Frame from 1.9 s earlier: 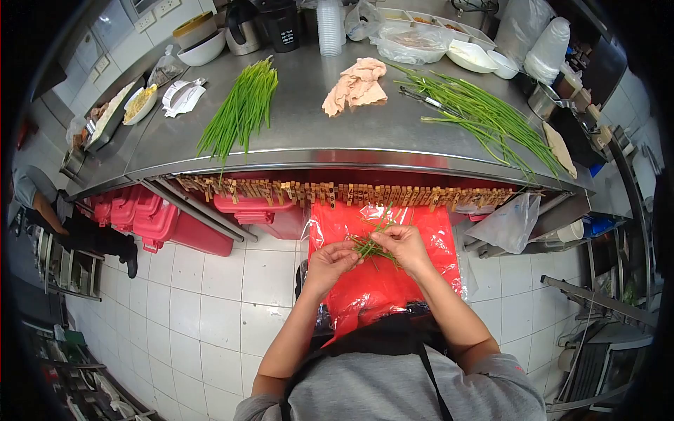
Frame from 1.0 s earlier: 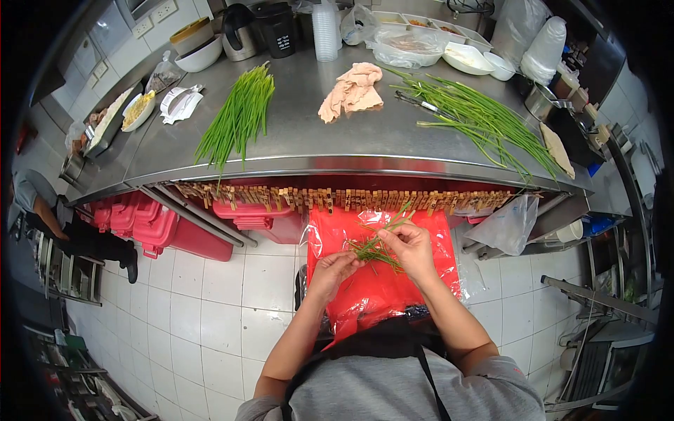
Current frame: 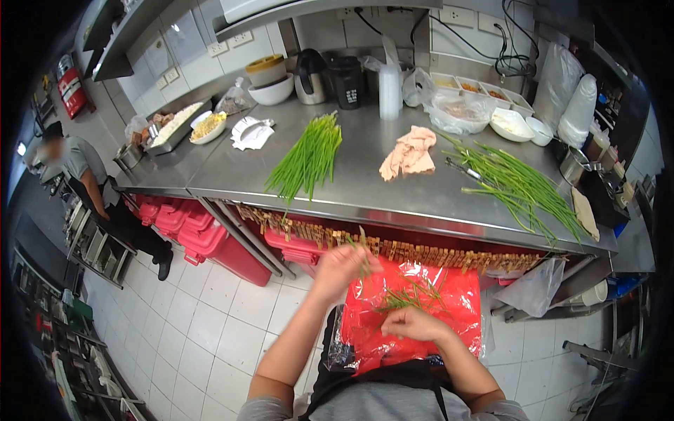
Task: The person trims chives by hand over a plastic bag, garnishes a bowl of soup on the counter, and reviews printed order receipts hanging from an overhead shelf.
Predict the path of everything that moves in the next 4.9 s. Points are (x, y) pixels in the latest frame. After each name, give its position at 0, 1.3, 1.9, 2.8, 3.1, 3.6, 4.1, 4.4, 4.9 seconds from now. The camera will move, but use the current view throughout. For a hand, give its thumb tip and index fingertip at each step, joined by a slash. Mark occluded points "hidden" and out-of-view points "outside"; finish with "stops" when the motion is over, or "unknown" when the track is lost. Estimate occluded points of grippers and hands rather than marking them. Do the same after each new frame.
bundle of trimmed chives: (309, 154) (301, 157) (297, 162) (296, 158) (302, 160) stops
single chive stalk: hidden hidden hidden (414, 296) (421, 310) (420, 308) (414, 287) (438, 279) hidden
left hand: (362, 250)/(370, 254) (366, 150)/(352, 119) (373, 150)/(361, 132) (366, 154)/(362, 135) (366, 152)/(374, 139) (416, 294)/(418, 292) (416, 285)/(417, 282) (407, 301)/(407, 296) (391, 308)/(394, 296)
right hand: (383, 329)/(384, 335) (420, 315)/(419, 314) (428, 297)/(425, 297) (414, 303)/(414, 300) (417, 304)/(421, 299) (414, 308)/(418, 301) (416, 282)/(416, 277) (446, 265)/(444, 265) (416, 323)/(420, 320)

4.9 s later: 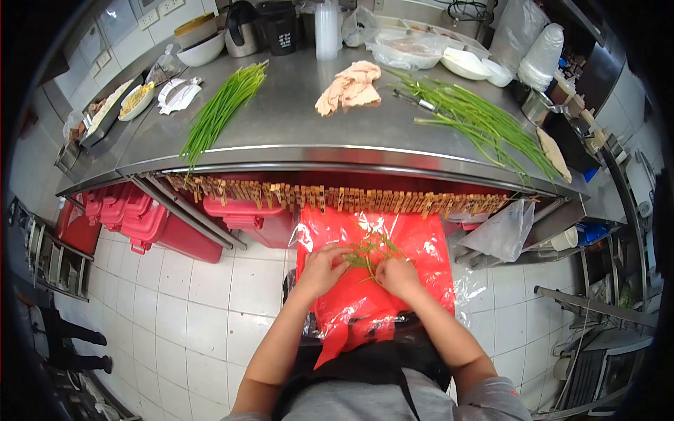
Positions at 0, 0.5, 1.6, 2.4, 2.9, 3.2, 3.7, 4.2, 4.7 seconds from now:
single chive stalk: hidden (381, 272) (371, 270) (375, 265) (273, 106) hidden hidden hidden hidden
left hand: (348, 265)/(350, 251) (371, 277)/(377, 268) (373, 260)/(375, 259) (342, 245)/(354, 247) (267, 131)/(274, 135) (242, 78)/(227, 66) (359, 263)/(363, 247) (347, 278)/(347, 272) (343, 262)/(343, 256)
right hand: (379, 278)/(383, 274) (384, 283)/(384, 279) (371, 256)/(369, 247) (384, 250)/(383, 245) (372, 267)/(373, 254) (389, 278)/(392, 274) (395, 267)/(394, 258) (392, 248)/(391, 241) (374, 258)/(373, 252)

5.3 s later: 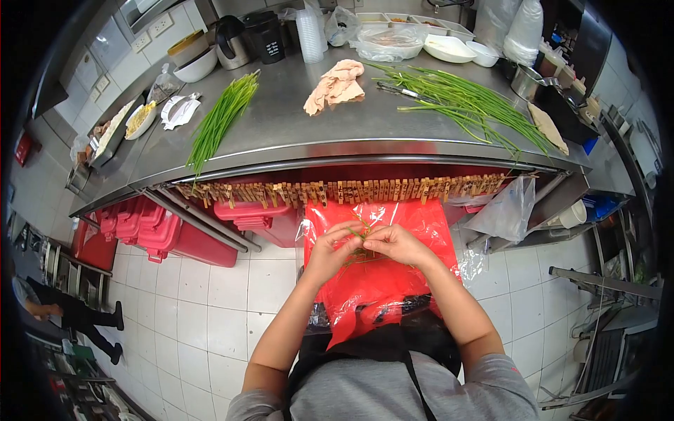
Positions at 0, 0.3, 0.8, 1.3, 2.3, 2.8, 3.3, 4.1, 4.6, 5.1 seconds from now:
single chive stalk: (361, 237) (363, 220) (377, 214) (361, 240) hidden hidden hidden hidden hidden hidden
single chive stalk: hidden hidden hidden hidden hidden (371, 231) (358, 229) (343, 219) hidden hidden
left hand: (360, 240)/(361, 230) (361, 223)/(363, 212) (358, 244)/(364, 239) (343, 232)/(355, 223) (344, 187)/(350, 182) (365, 229)/(371, 224) (354, 223)/(360, 220) (344, 219)/(346, 219) (225, 85)/(213, 85) (350, 229)/(353, 224)
right hand: (366, 245)/(362, 245) (363, 232)/(360, 230) (379, 209)/(374, 204) (360, 234)/(356, 241) (388, 249)/(389, 245) (379, 241)/(377, 245) (374, 235)/(370, 237) (359, 251)/(361, 252) (381, 257)/(380, 261) (384, 250)/(389, 246)

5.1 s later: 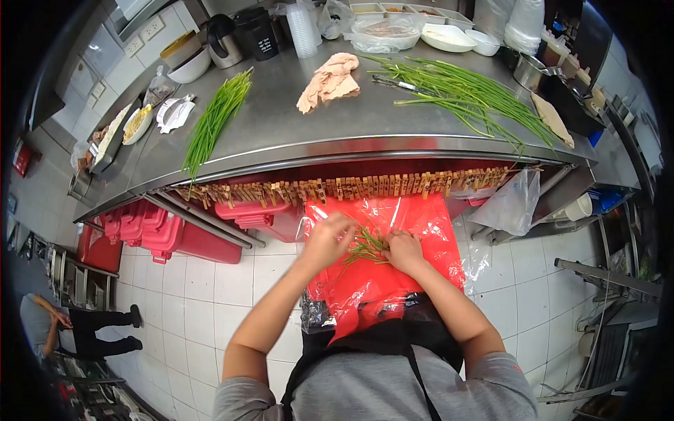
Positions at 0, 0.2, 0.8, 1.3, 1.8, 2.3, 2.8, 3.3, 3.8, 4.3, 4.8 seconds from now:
small pile of chive scraps: (370, 247) (370, 247) (370, 247) (370, 247) (370, 247) (370, 247) (370, 247) (361, 247) (357, 230) (414, 214) (555, 231)
few short chive stalks: hidden hidden (387, 216) (368, 221) (375, 213) (382, 206) (285, 178) hidden hidden hidden hidden
left hand: (348, 228)/(351, 223) (348, 241)/(350, 234) (341, 232)/(342, 231) (361, 237)/(365, 236) (372, 248)/(375, 244) (349, 236)/(352, 228) (279, 160)/(287, 158) (252, 92)/(252, 80) (335, 252)/(341, 245) (370, 248)/(355, 222) (487, 241)/(492, 232)
right hand: (386, 247)/(390, 242) (392, 242)/(394, 243) (388, 222)/(382, 223) (369, 222)/(366, 221) (378, 211)/(374, 208) (384, 206)/(379, 210) (374, 222)/(381, 205) (349, 264)/(361, 227) (363, 237)/(366, 233) (408, 197)/(410, 202) (548, 211)/(545, 215)

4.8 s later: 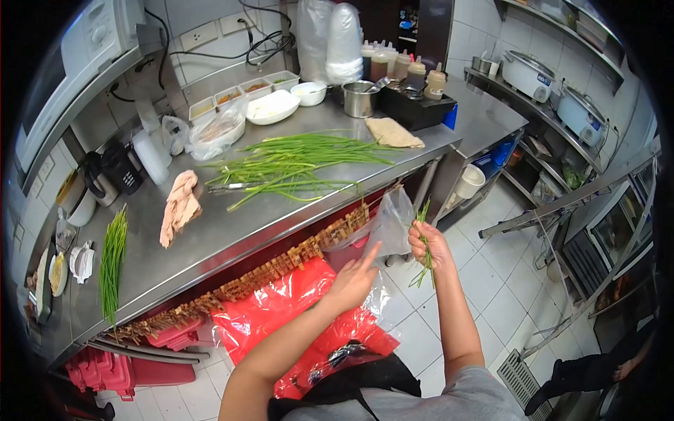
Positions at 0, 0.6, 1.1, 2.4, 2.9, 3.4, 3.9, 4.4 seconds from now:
small pile of chive scraps: (424, 242) (414, 185) hidden hidden hidden hidden hidden hidden
handful of long chives: hidden hidden hidden (279, 154) (273, 145) (282, 127) (264, 94) (240, 5)
left hand: (370, 281)/(373, 269) (379, 245)/(381, 242) (383, 248)/(391, 236) (291, 334)/(294, 326) stops
right hand: (418, 221)/(418, 227) (407, 188)/(405, 191) (388, 236)/(391, 236) (285, 170)/(280, 146) (268, 153)/(270, 134) (257, 121)/(272, 117) (260, 68)/(264, 66) outside

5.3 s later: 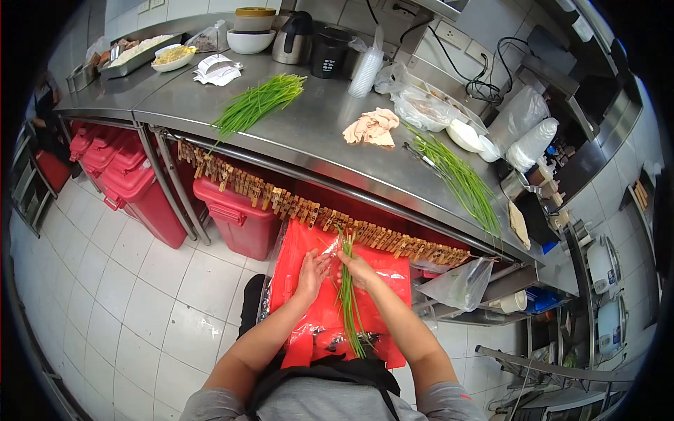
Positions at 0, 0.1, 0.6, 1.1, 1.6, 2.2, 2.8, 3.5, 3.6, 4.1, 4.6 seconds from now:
single chive stalk: hidden hidden hidden hidden (351, 260) (368, 261) (365, 253) (336, 270) (337, 268) (349, 258) (353, 253)
left hand: (306, 252)/(320, 249) (310, 254)/(317, 250) (339, 288)/(342, 278) (326, 283)/(331, 272) (346, 261)/(346, 256) (344, 261)/(358, 268) (344, 266)/(351, 269) (330, 268)/(332, 263) (328, 269)/(330, 262) (341, 253)/(343, 253) (349, 262)/(346, 262)
right hand: (340, 251)/(336, 258) (343, 249)/(336, 254) (358, 274)/(360, 270) (334, 264)/(338, 265) (358, 267)/(358, 267) (393, 232)/(390, 235) (380, 243)/(376, 235) (345, 273)/(351, 270) (346, 274)/(351, 272) (349, 265)/(348, 265) (350, 253)/(350, 252)

